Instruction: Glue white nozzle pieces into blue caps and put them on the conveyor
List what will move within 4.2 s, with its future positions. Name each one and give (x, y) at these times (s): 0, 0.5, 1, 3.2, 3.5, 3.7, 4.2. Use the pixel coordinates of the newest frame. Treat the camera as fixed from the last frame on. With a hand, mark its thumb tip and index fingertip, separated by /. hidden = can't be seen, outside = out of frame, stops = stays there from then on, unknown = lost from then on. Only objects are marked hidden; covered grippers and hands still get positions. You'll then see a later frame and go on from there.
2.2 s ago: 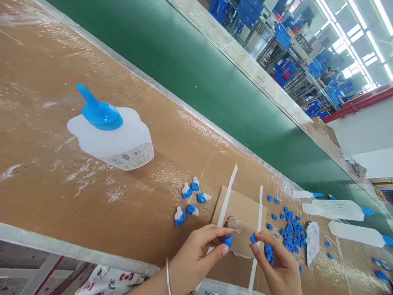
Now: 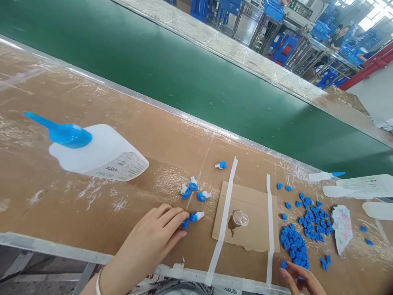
blue piece with white nozzle: (185, 224) (191, 232) (215, 238) (213, 165) stops
blue piece with white nozzle: (196, 216) (196, 216) (196, 216) (192, 223) (195, 230) (194, 227) (208, 244)
small blue cap: (261, 238) (247, 221) (249, 223) hidden hidden hidden hidden
small blue cap: hidden hidden hidden hidden hidden (252, 231) (245, 221)
left hand: (181, 225)/(189, 219) (187, 234)/(199, 230) (213, 240)/(224, 230) (183, 228)/(201, 230) (189, 231)/(197, 226) (186, 228)/(192, 227) (211, 251)/(217, 246)

